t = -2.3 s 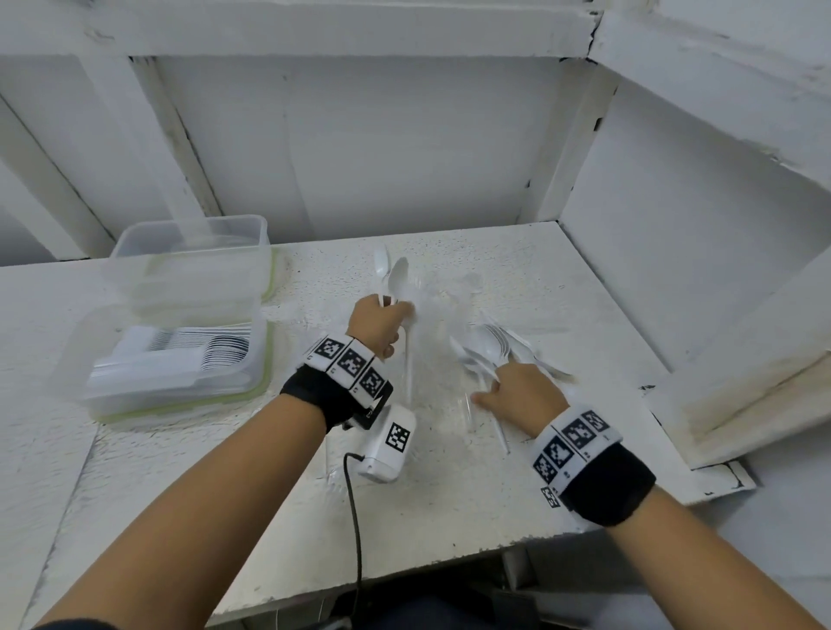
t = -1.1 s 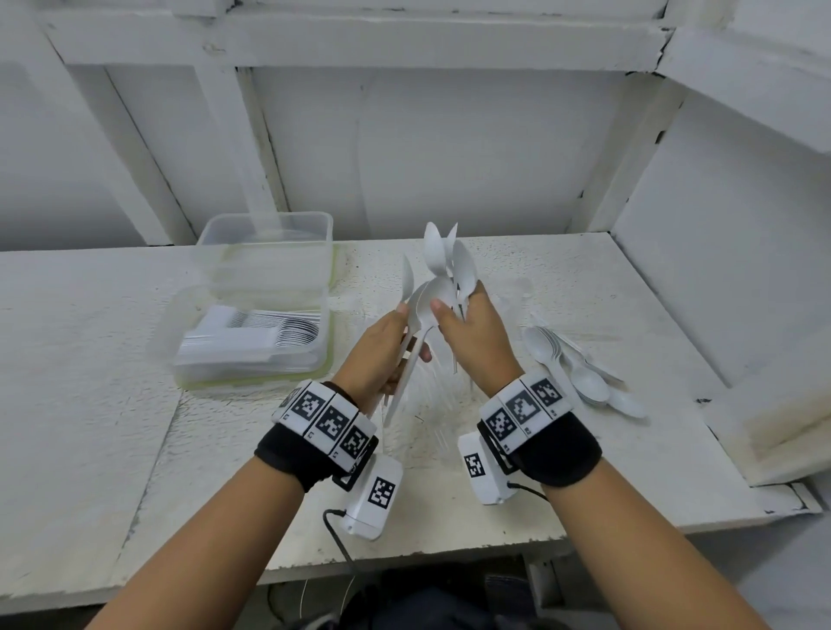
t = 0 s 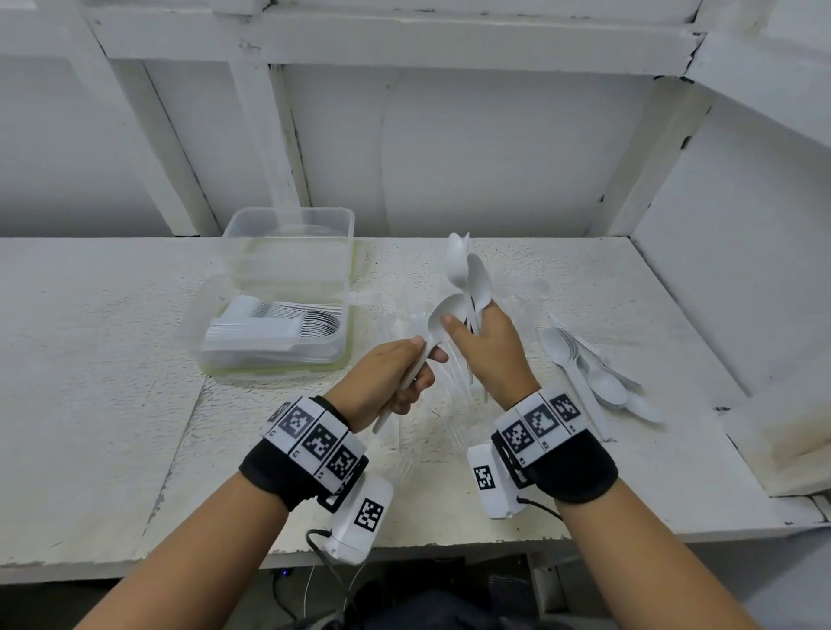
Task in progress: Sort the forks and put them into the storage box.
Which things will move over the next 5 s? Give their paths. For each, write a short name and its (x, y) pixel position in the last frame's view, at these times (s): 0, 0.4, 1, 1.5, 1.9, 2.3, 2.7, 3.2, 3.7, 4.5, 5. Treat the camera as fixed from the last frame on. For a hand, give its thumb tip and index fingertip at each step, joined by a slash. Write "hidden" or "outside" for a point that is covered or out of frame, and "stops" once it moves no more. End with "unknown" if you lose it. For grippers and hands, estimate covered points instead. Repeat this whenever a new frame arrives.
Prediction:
bunch of white plastic spoons: (448, 316) (450, 304) (421, 330) (418, 335) (419, 339) (410, 341) (428, 350) (398, 369) (358, 371) (271, 269) (262, 310)
left hand: (423, 335)/(446, 359) (399, 322)/(413, 327) (416, 327)/(431, 329) (422, 331)/(431, 331) (421, 333)/(432, 341) (416, 337)/(426, 338) (428, 350)/(451, 350) (393, 375)/(396, 394) (357, 377)/(351, 348) (277, 309)/(273, 327) (273, 317)/(271, 337)
right hand: (445, 310)/(449, 307) (445, 309)/(437, 316) (420, 325)/(415, 327) (440, 322)/(436, 326) (429, 331)/(427, 350) (460, 304)/(455, 302) (427, 307)/(440, 304) (420, 346)/(416, 309) (364, 379)/(366, 373) (300, 272)/(298, 260) (284, 317)/(288, 308)

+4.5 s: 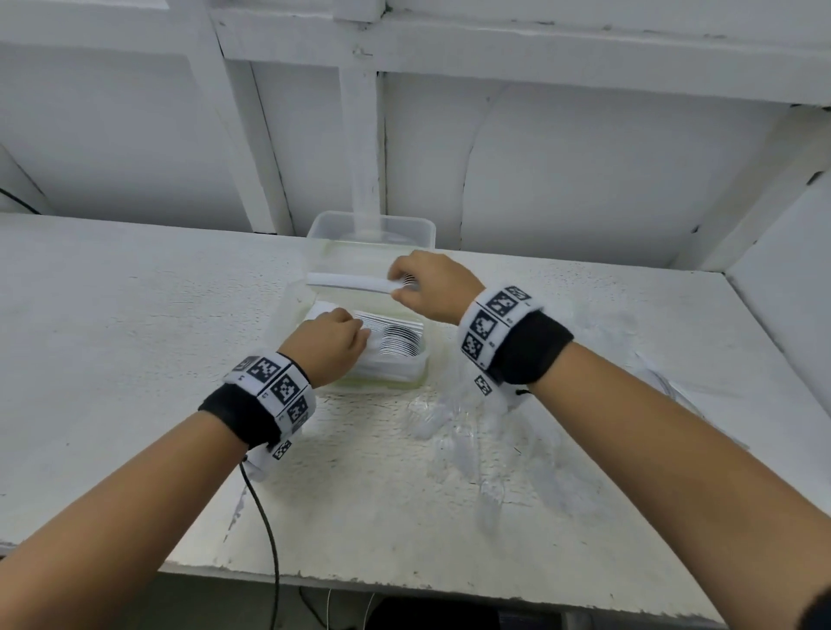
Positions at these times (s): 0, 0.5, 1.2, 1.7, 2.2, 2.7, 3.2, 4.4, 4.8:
bunch of white plastic spoons: (364, 282) (346, 320) (344, 331) hidden hidden hidden hidden hidden hidden
left hand: (363, 323)/(354, 338) (361, 331)/(352, 348) (276, 311)/(277, 294) (273, 306)/(273, 295) (472, 303)/(474, 299) (659, 396)/(647, 409) (637, 402)/(632, 414) (650, 413)/(661, 413) (636, 394)/(630, 398)
right hand: (393, 287)/(389, 274) (367, 329)/(369, 320) (376, 322)/(367, 323) (374, 319)/(368, 320) (554, 328)/(542, 335) (676, 425)/(697, 441) (651, 430)/(676, 433) (685, 443)/(667, 420) (686, 439)/(671, 420)

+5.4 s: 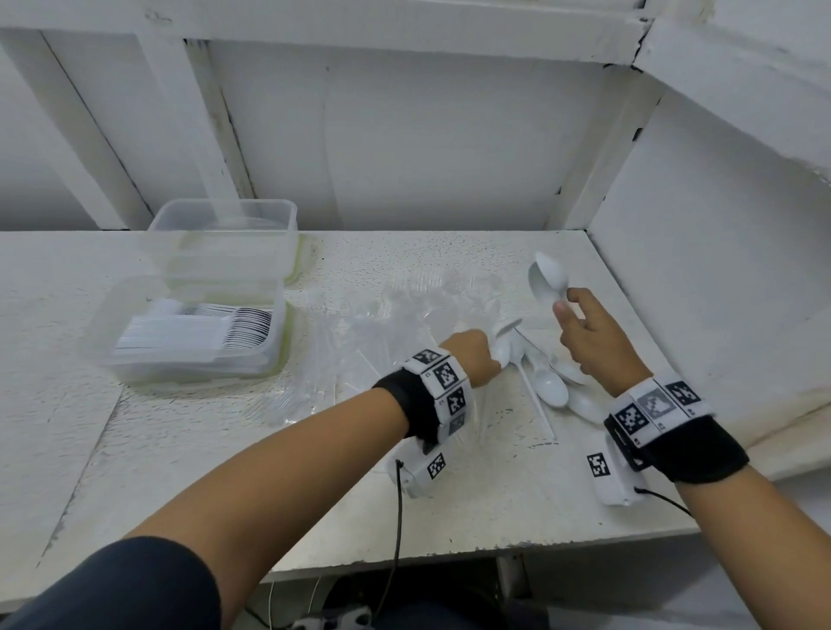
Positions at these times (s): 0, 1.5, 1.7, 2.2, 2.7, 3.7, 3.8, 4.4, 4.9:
bunch of white plastic spoons: (554, 288) (579, 302) (603, 306) (597, 304) (590, 264) (357, 320) (358, 320) (335, 320) (329, 332)
left hand: (494, 358)/(482, 364) (522, 348)/(507, 354) (552, 385)/(549, 382) (550, 382)/(539, 390) (530, 328)/(513, 337) (323, 304)/(313, 316) (308, 300)/(306, 320) (325, 325)/(348, 344) (319, 337)/(353, 340)
right hand: (554, 301)/(551, 301) (573, 325)/(572, 337) (598, 327)/(588, 331) (595, 318)/(581, 331) (585, 281)/(573, 295) (355, 345)/(349, 347) (358, 342)/(350, 345) (326, 324)/(322, 325) (321, 330)/(310, 324)

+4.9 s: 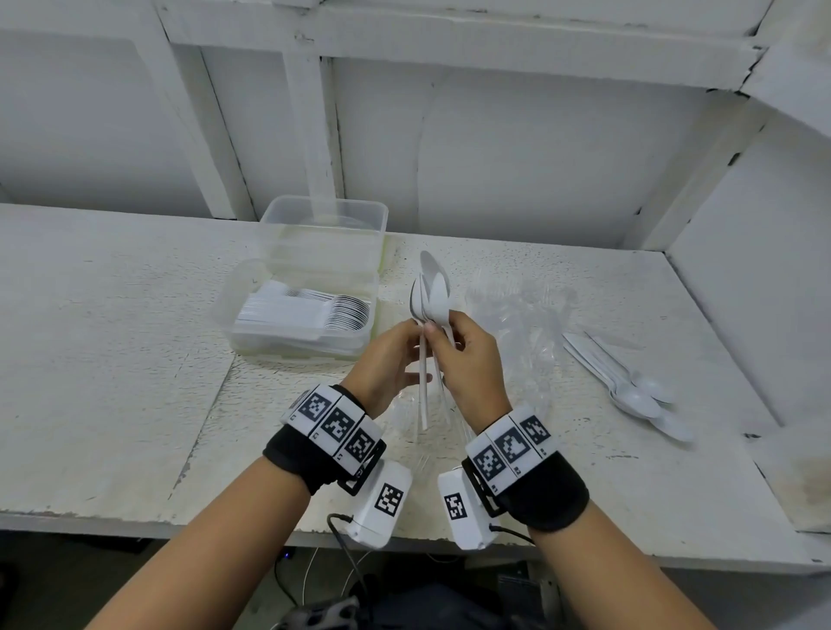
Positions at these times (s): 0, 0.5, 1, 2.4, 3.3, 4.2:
bunch of white plastic spoons: (431, 322) (438, 335) (433, 352) (423, 359) (413, 337) (379, 322)
left hand: (424, 325)/(453, 332) (402, 285)/(446, 314) (404, 295)/(415, 290) (409, 289)/(417, 295) (377, 267)/(397, 279) (377, 329)/(379, 345)
right hand: (429, 318)/(419, 313) (430, 330)/(423, 326) (448, 321)/(434, 327) (435, 333)/(420, 322) (411, 358)/(408, 308) (404, 308)/(403, 274)

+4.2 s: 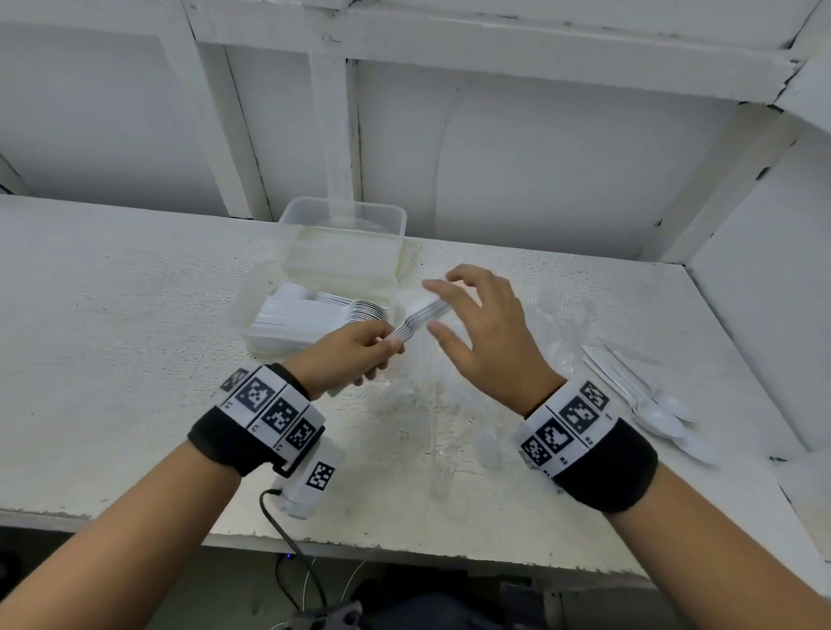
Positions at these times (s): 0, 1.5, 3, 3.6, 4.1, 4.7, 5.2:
bunch of white plastic spoons: (403, 331) (315, 294) hidden hidden hidden hidden hidden
bunch of white plastic spoons: (647, 405) (647, 405) (647, 405) (647, 405) (605, 420) (613, 429) (612, 421)
left hand: (399, 338)/(401, 354) (324, 302)/(324, 314) (406, 255)/(412, 252) (613, 382)/(608, 379) (575, 414)/(578, 407) (581, 421)/(585, 412) (567, 409)/(555, 389)
right hand: (431, 319)/(429, 284) (333, 298)/(333, 290) (483, 298)/(475, 295) (632, 418)/(638, 395) (625, 383)/(598, 387) (643, 374)/(631, 370) (638, 377)/(627, 369)

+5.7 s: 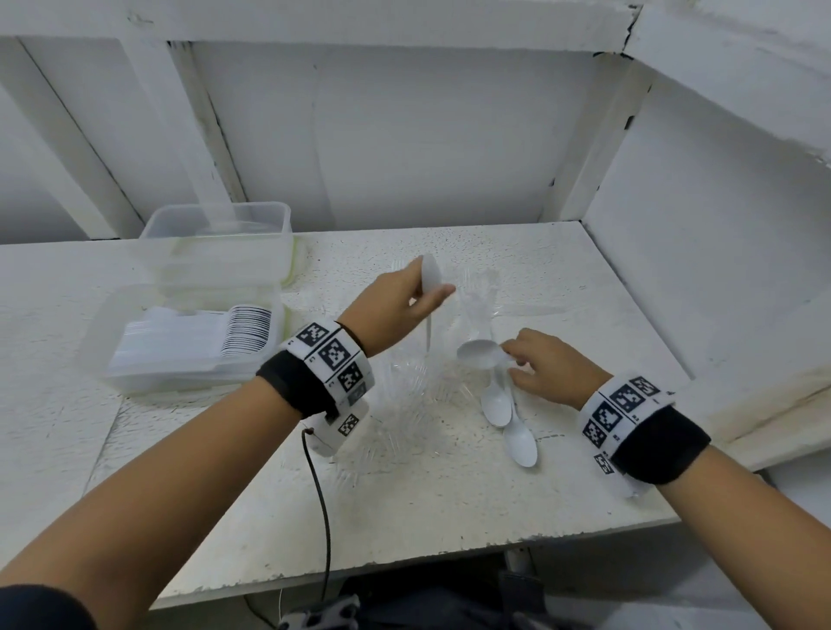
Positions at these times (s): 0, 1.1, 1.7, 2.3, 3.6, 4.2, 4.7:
bunch of white plastic spoons: (491, 364) (524, 309) (537, 336) (506, 399) (396, 314) (400, 323) (406, 317)
left hand: (452, 282)/(435, 287) (475, 389)/(469, 387) (470, 371)/(452, 380) (361, 266)/(375, 280) (364, 321)/(376, 344) (360, 354)/(382, 358) (353, 346)/(372, 369)
right hand: (508, 370)/(503, 369) (536, 321)/(538, 335) (536, 353)/(557, 367) (511, 411)/(525, 411) (391, 313)/(397, 329) (389, 311)/(394, 308) (400, 300)/(402, 308)

